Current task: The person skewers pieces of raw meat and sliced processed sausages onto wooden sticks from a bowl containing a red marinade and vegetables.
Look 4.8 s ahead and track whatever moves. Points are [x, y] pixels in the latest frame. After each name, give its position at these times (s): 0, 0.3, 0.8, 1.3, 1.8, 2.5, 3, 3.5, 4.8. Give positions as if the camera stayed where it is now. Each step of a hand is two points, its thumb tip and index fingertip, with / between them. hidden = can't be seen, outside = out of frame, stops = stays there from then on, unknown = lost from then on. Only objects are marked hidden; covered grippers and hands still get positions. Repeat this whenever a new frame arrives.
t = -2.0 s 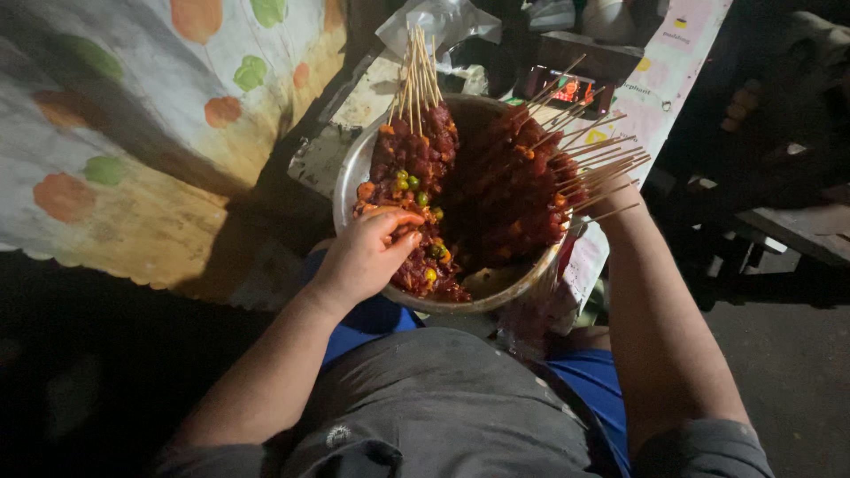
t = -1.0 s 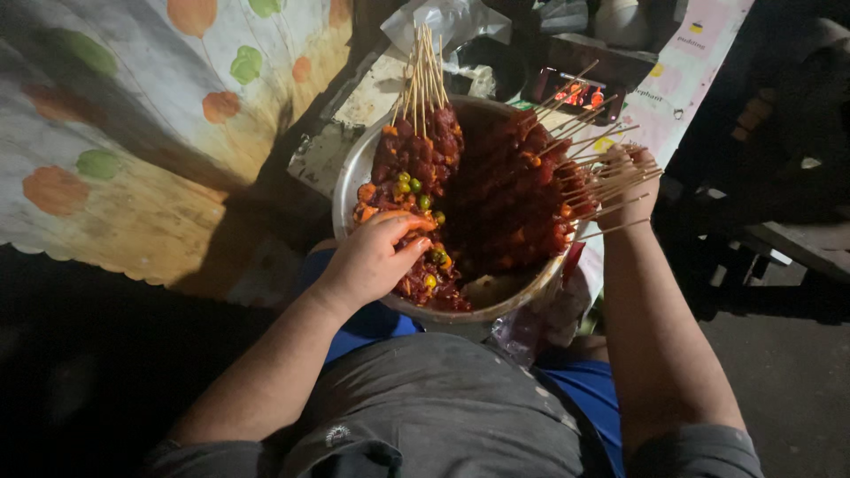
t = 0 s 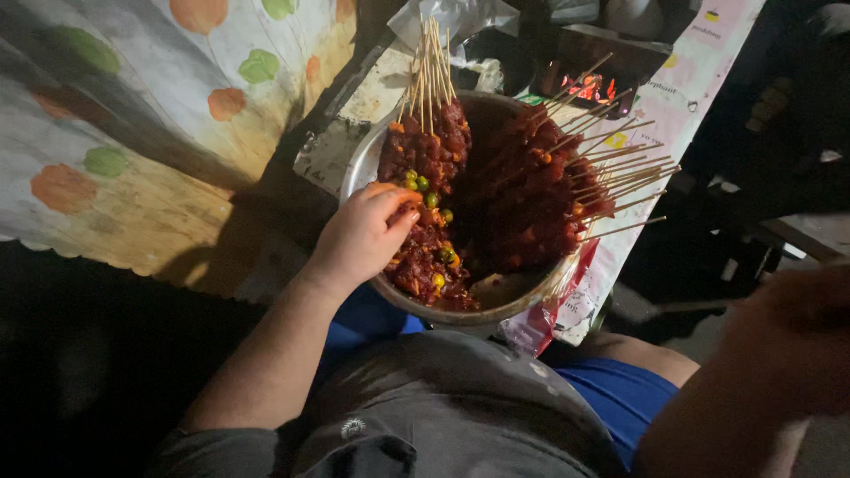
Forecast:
wooden skewer: [655, 190] [599, 218] [501, 268] [498, 255] [471, 262] [458, 268] [463, 268] [467, 267] [470, 268]
red sausage slice: hidden hidden hidden [411, 217] [431, 204] [420, 212] [432, 219] [440, 223] [448, 234]
left hand: [414, 215]/[412, 199] [397, 211]/[399, 208] [394, 214]/[395, 211] [414, 211]/[426, 203] [414, 196]/[429, 190] [415, 189]/[431, 195] [429, 205]/[444, 201] [430, 205]/[448, 209] [444, 220]/[463, 222]
right hand: outside [611, 311]/[581, 287] [513, 324]/[491, 314] [518, 308]/[506, 306] [498, 321]/[490, 316] [491, 328]/[485, 323] stops

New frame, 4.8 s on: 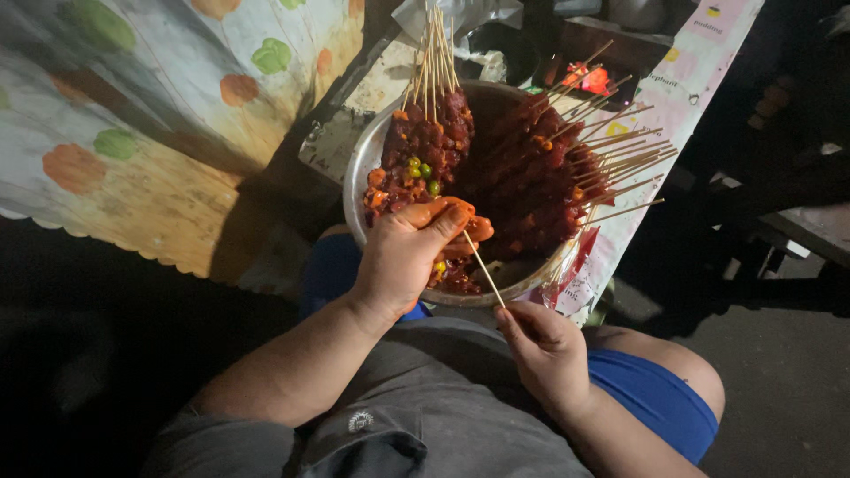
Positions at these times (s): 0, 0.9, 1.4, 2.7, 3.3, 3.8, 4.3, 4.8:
wooden skewer: [481, 262] [497, 248] [503, 243] [498, 247] [478, 256] [467, 259] [472, 261] [475, 260]
red sausage slice: [461, 224] [495, 248] [502, 241] [495, 246] [477, 256] [469, 264] [475, 263] [478, 265]
marinated meat piece: hidden hidden hidden [419, 214] [425, 195] [426, 202] [440, 211] [447, 217]
left hand: [458, 209]/[477, 213] [458, 215]/[470, 191] [407, 253]/[407, 249] [422, 218]/[436, 209] [410, 178]/[430, 184] [423, 180]/[433, 180] [441, 196]/[448, 191] [441, 201]/[453, 201]
right hand: [499, 317]/[500, 314] [513, 310]/[508, 301] [519, 307]/[513, 303] [516, 311]/[509, 307] [503, 317]/[498, 314] stops

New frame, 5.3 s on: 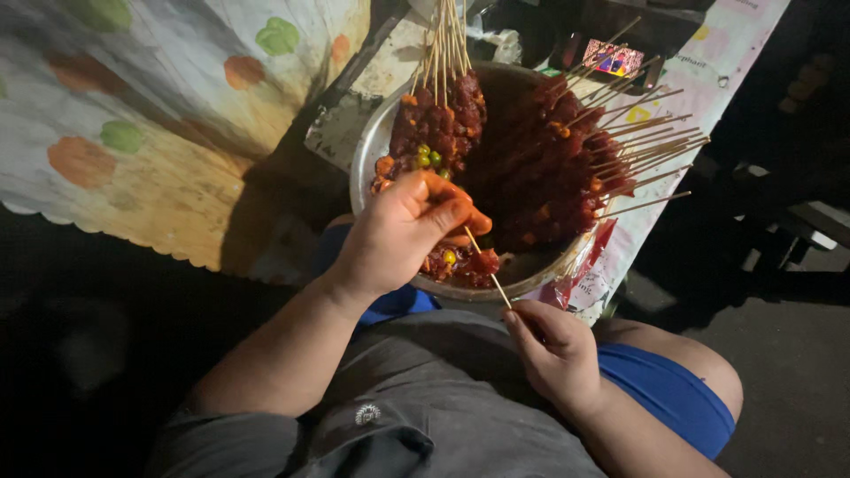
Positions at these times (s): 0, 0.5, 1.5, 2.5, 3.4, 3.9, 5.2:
wooden skewer: [483, 258] [487, 253] [493, 243] [488, 240] [511, 228] [508, 230] [491, 242]
red sausage slice: [486, 262] [489, 256] hidden [497, 261] [518, 246] [513, 249] [500, 258]
marinated meat piece: [462, 220] [464, 219] [491, 238] [489, 238] [510, 224] [506, 226] [488, 238]
left hand: [461, 201]/[469, 208] [443, 185]/[476, 196] [497, 230]/[507, 224] [487, 224]/[506, 238] [407, 221]/[403, 221] [418, 252]/[422, 234] [428, 174]/[436, 154]
right hand: [509, 317]/[510, 313] [512, 315]/[509, 312] [514, 314]/[510, 309] [514, 316]/[512, 312] [531, 305]/[523, 299] [527, 307]/[521, 299] [518, 312]/[512, 309]

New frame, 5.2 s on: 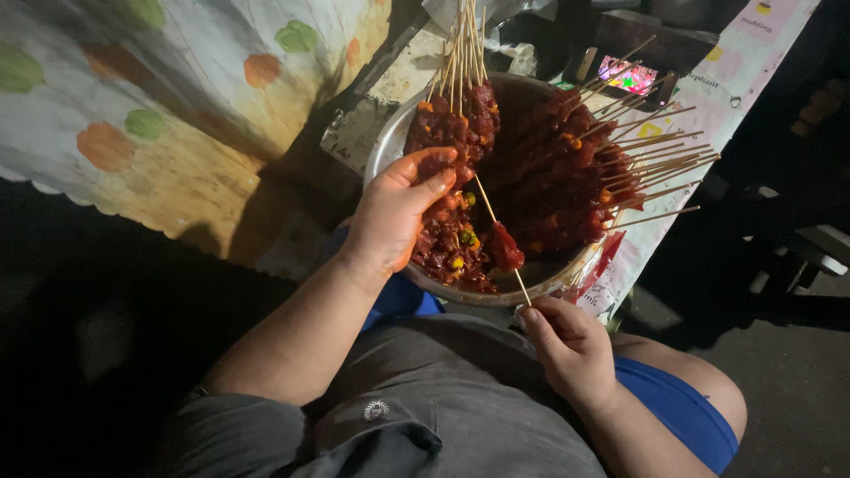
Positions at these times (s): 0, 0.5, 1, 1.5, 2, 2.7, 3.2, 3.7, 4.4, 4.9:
wooden skewer: [503, 244] [500, 247] [488, 253] [495, 248] [499, 249] [510, 249] [494, 252] [500, 250] stops
red sausage slice: [511, 260] [508, 264] [499, 272] [506, 269] [508, 269] [517, 270] [504, 276] stops
marinated meat piece: [501, 240] [497, 244] [488, 254] [494, 249] [496, 248] [509, 250] [495, 257] stops
marinated meat piece: [454, 174] [453, 181] [447, 183] [456, 184] [459, 185] [482, 189] [465, 203] [470, 199] [467, 209] [473, 212]
left hand: [446, 174]/[454, 155] [450, 177]/[459, 161] [436, 164]/[445, 160] [465, 190]/[470, 174] [455, 178]/[469, 169] [460, 191]/[491, 185] [449, 173]/[465, 160] [449, 175]/[465, 162] [461, 188]/[479, 183] [460, 178]/[479, 189]

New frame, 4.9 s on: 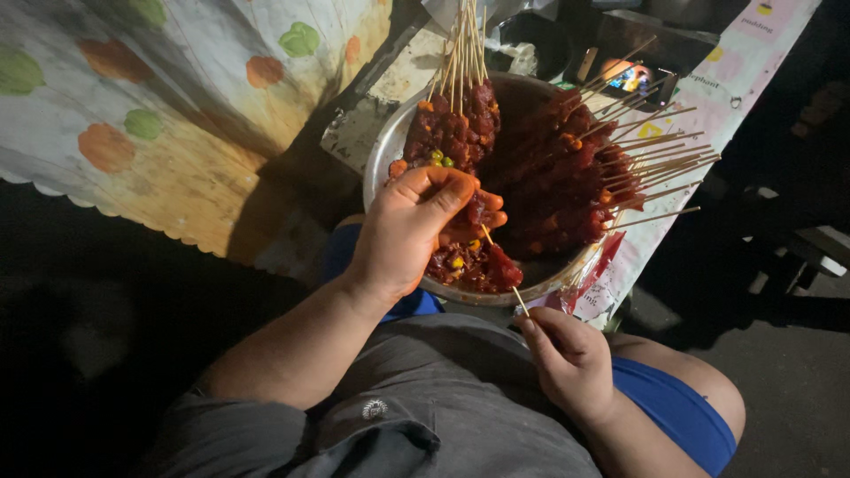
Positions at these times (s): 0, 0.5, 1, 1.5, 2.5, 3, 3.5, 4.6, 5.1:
wooden skewer: [499, 256] [505, 260] [505, 248] [525, 237] [521, 236] [528, 232] [509, 244] [531, 234] [522, 239]
red sausage slice: [509, 278] [513, 276] [516, 271] [530, 258] [527, 257] [534, 255] [518, 263] [534, 255] [528, 262]
marinated meat piece: [498, 259] [503, 257] [508, 259] [524, 239] [521, 239] [528, 236] [509, 246] [529, 238] [522, 245]
marinated meat piece: [473, 212] [487, 220] [498, 229] [512, 214] [508, 215] [518, 211] [497, 224] [519, 212] [510, 220]
left hand: [460, 179]/[479, 190] [477, 203]/[490, 202] [509, 243]/[517, 231] [430, 192]/[426, 179] [421, 245]/[415, 236] [429, 188]/[424, 189] [441, 195]/[455, 193] [434, 220]/[427, 205] [450, 168]/[463, 167]
right hand: [528, 326]/[522, 319] [529, 324]/[525, 319] [531, 323]/[526, 317] [544, 315]/[537, 312] [545, 315]/[536, 310] [548, 313]/[540, 310] [540, 316]/[533, 311] [551, 314]/[543, 309] [546, 315]/[536, 315]

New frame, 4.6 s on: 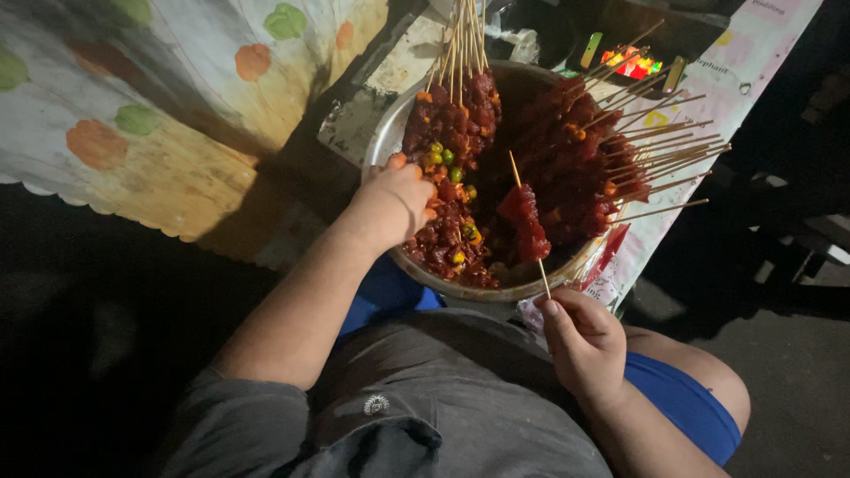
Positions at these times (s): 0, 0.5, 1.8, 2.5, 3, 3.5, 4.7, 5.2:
wooden skewer: [531, 228] [523, 234] [500, 245] [500, 250] [500, 255] [512, 237] [511, 243] [510, 250]
red sausage slice: [535, 250] [528, 256] [513, 266] [511, 271] [510, 277] hidden [520, 273] [517, 274]
marinated meat piece: [530, 232] [523, 239] [503, 252] [502, 256] [502, 263] hidden hidden [512, 258]
marinated meat piece: [519, 206] [510, 214] [490, 231] [491, 239] [492, 245] [502, 206] [500, 209] [502, 238]
marinated meat piece: hidden [448, 179] [468, 188] [478, 207] [480, 219] [495, 165] [495, 169] [484, 173]
left hand: [433, 215]/[426, 199] [449, 161]/[463, 160] [453, 169]/[475, 166] [470, 194]/[491, 191] [481, 205]/[500, 202] [513, 235]/[529, 232] [516, 233]/[533, 247] [496, 207]/[521, 216]
right hand: [552, 309]/[544, 304] [546, 311]/[537, 311] [530, 317]/[526, 312] [528, 319]/[522, 316] [527, 327]/[522, 320] [530, 312]/[518, 309] [529, 319]/[524, 319] [529, 320]/[521, 319]

